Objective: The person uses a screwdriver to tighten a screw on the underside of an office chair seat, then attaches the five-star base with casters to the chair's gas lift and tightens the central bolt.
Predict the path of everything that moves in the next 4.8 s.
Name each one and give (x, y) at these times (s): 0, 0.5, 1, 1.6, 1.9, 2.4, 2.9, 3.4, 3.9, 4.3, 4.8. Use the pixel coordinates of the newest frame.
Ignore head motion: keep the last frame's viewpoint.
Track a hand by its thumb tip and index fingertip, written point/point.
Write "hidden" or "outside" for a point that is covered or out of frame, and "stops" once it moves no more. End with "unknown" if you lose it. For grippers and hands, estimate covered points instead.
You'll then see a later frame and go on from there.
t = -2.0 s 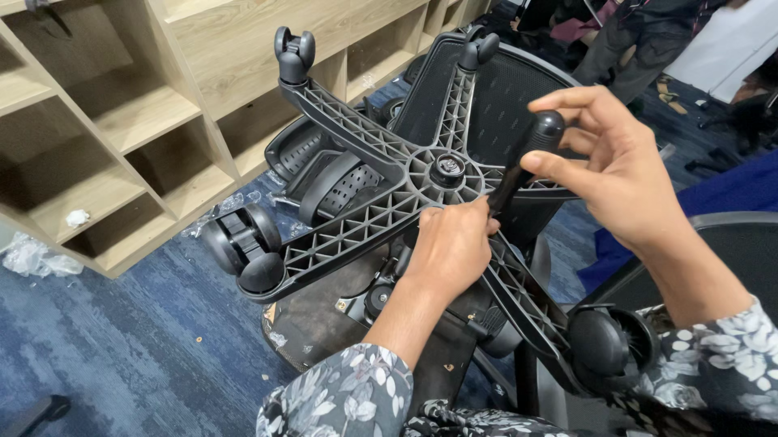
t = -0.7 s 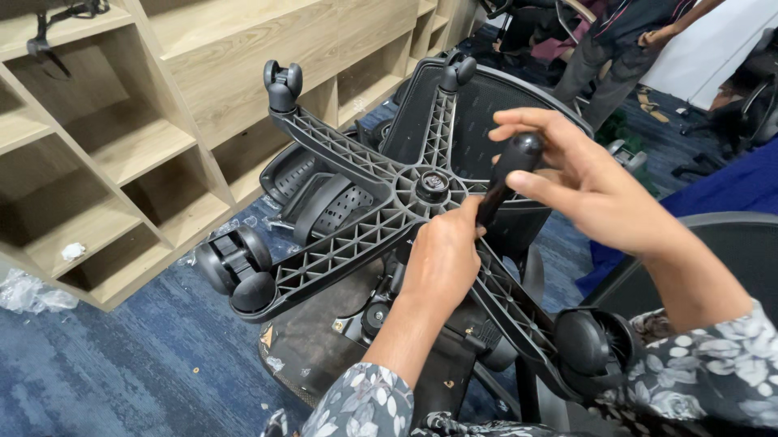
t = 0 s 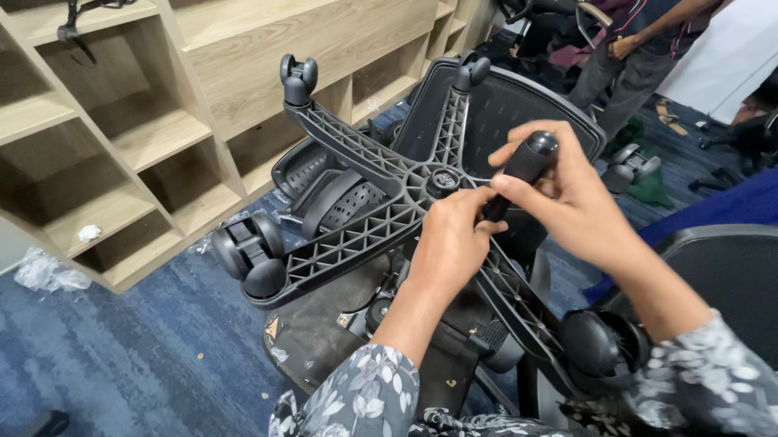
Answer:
black-handled screwdriver: (515, 177) (522, 188) (517, 195) (525, 186) (532, 184) (527, 177) (523, 180) (512, 181) (529, 183) (516, 177) (527, 199)
left hand: (494, 222)/(494, 193) (517, 233)/(505, 199) (505, 218)/(507, 189) (506, 216)/(513, 196) (523, 222)/(512, 199) (495, 205)/(503, 186) (502, 219)/(504, 189) (509, 216)/(493, 174) (512, 219)/(503, 176) (497, 218)/(498, 182) (511, 230)/(507, 192)
right hand: (502, 182)/(511, 136) (515, 183)/(509, 140) (522, 181)/(509, 147) (549, 175)/(546, 131) (526, 189)/(553, 130) (530, 189)/(533, 137) (527, 186)/(523, 127) (508, 186)/(514, 148) (525, 175)/(537, 137) (543, 178)/(537, 130) (519, 190)/(555, 154)

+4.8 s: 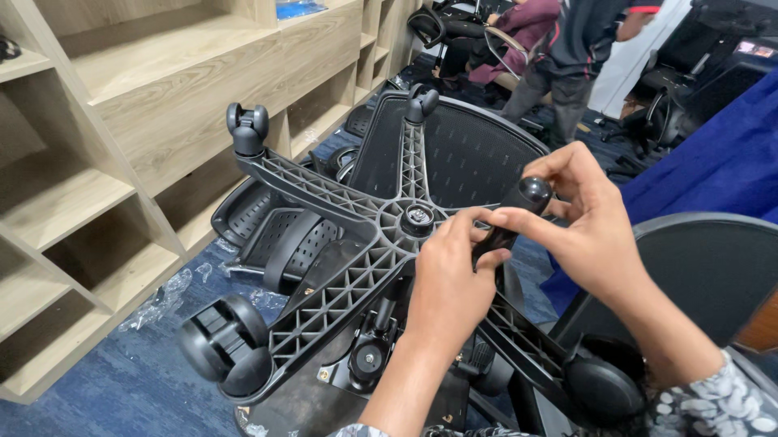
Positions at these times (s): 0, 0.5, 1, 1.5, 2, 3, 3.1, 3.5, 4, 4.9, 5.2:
black-handled screwdriver: (511, 221) (505, 221) (495, 222) (501, 228) (504, 223) (509, 227) (506, 230) (511, 227) (512, 222) (501, 212) (491, 202)
left hand: (499, 252)/(489, 216) (497, 259)/(480, 214) (470, 257)/(477, 226) (486, 257)/(486, 227) (497, 257)/(479, 216) (487, 259)/(487, 231) (478, 257)/(485, 229) (503, 263)/(488, 227) (483, 257)/(492, 216) (501, 245)/(477, 190) (486, 237)/(472, 180)
right hand: (502, 213)/(530, 174) (513, 216)/(511, 172) (508, 227)/(495, 180) (521, 236)/(518, 175) (502, 230)/(505, 183) (525, 237)/(521, 173) (536, 244)/(506, 195) (508, 226)/(528, 186) (526, 228)/(509, 194) (502, 203)/(502, 166) (504, 205)/(493, 157)

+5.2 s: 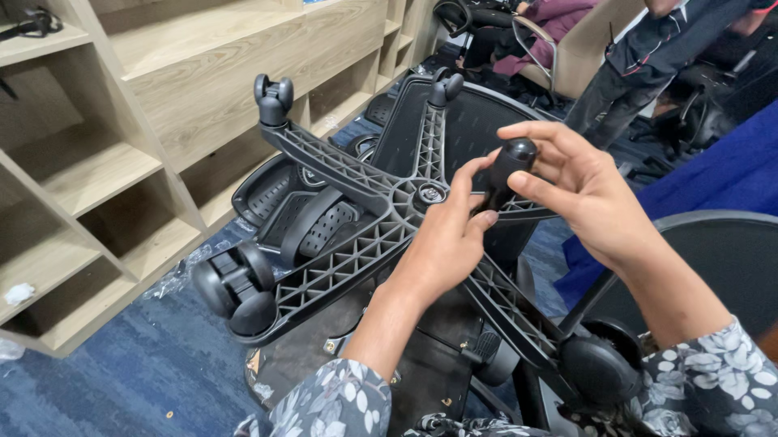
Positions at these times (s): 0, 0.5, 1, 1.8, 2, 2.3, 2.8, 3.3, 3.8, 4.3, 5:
black-handled screwdriver: (502, 182) (487, 176) (510, 196) (515, 193) (511, 192) (516, 194) (507, 185) (507, 183) (508, 190) (506, 195) (495, 188)
left hand: (496, 217)/(485, 160) (473, 215)/(473, 185) (508, 240)/(489, 194) (503, 236)/(487, 198) (485, 234)/(487, 201) (484, 233)/(490, 199) (488, 230)/(485, 180) (487, 229)/(488, 190) (490, 226)/(490, 177) (493, 227)/(484, 187) (489, 229)/(486, 196)
right hand: (514, 184)/(505, 137) (525, 188)/(512, 126) (520, 205)/(539, 143) (507, 204)/(525, 148) (520, 203)/(525, 140) (516, 203)/(534, 143) (531, 212)/(532, 132) (529, 182)/(506, 132) (530, 176)/(510, 145) (518, 187)/(507, 141) (518, 173)/(488, 126)

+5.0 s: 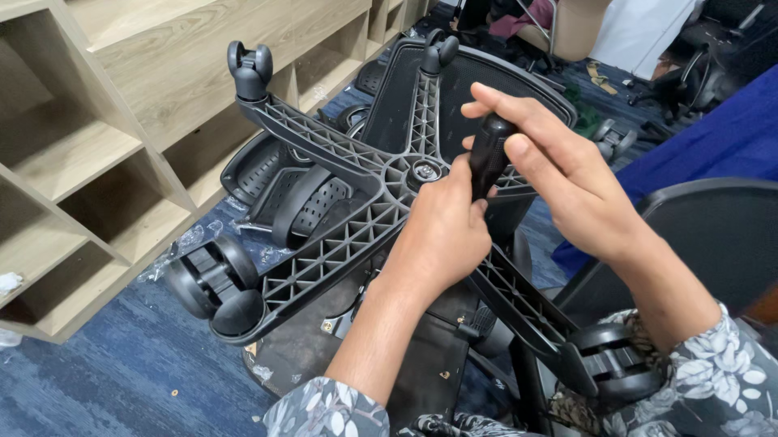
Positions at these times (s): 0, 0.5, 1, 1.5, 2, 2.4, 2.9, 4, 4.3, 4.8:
black-handled screwdriver: (486, 160) (491, 161) (487, 156) (502, 147) (507, 154) (495, 153) (494, 156) (491, 162) (499, 158) (509, 157)
left hand: (481, 206)/(478, 169) (471, 202)/(482, 152) (496, 201)/(463, 144) (488, 196)/(482, 141) (483, 197)/(478, 151) (499, 194)/(466, 142) (486, 199)/(473, 150) (479, 207)/(477, 154) (505, 194)/(482, 138) (490, 196)/(490, 149)
right hand: (511, 143)/(476, 88) (485, 151)/(473, 108) (502, 151)/(501, 98) (519, 138)/(504, 83) (503, 161)/(483, 92) (493, 158)/(498, 99) (528, 126)/(482, 112) (516, 162)/(484, 113) (518, 159)/(508, 111) (530, 156)/(510, 103)

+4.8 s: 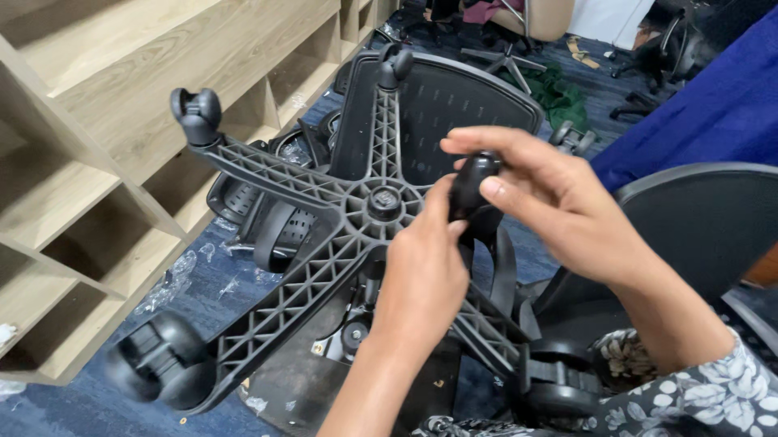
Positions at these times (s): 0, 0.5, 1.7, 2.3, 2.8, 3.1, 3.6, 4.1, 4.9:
black-handled screwdriver: (468, 189) (468, 196) (448, 182) (444, 187) (456, 204) (466, 208) (459, 195) (453, 190) (451, 185)
left hand: (455, 228)/(450, 178) (462, 226)/(446, 197) (439, 223)/(433, 182) (448, 232)/(438, 179) (439, 242)/(443, 196) (467, 236)/(444, 198) (451, 229)/(440, 196) (452, 222)/(429, 189) (447, 228)/(431, 188)
right hand: (486, 191)/(461, 136) (479, 193)/(474, 155) (464, 177)/(438, 133) (456, 194)/(440, 148) (454, 210)/(427, 156) (446, 214)/(453, 176) (472, 195)/(434, 157) (468, 198)/(432, 148) (472, 180)/(445, 137)

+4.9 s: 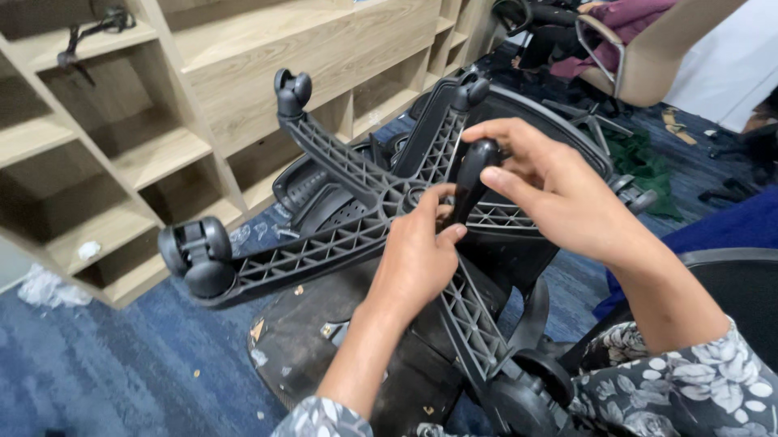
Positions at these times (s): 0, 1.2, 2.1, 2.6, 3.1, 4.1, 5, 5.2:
black-handled screwdriver: (468, 185) (459, 199) (446, 202) (446, 200) (466, 193) (478, 199) (490, 208) (480, 194)
left hand: (459, 226)/(453, 188) (454, 239)/(449, 200) (458, 235)/(442, 195) (460, 229)/(442, 181) (451, 229)/(454, 192) (464, 240)/(449, 197) (398, 267)/(405, 255) (402, 282)/(405, 273)
right hand: (484, 179)/(469, 138) (474, 205)/(450, 149) (442, 213)/(446, 152) (463, 199)/(436, 157) (478, 206)/(448, 149) (485, 207)/(484, 160) (482, 194)/(482, 156) (497, 178)/(482, 129)

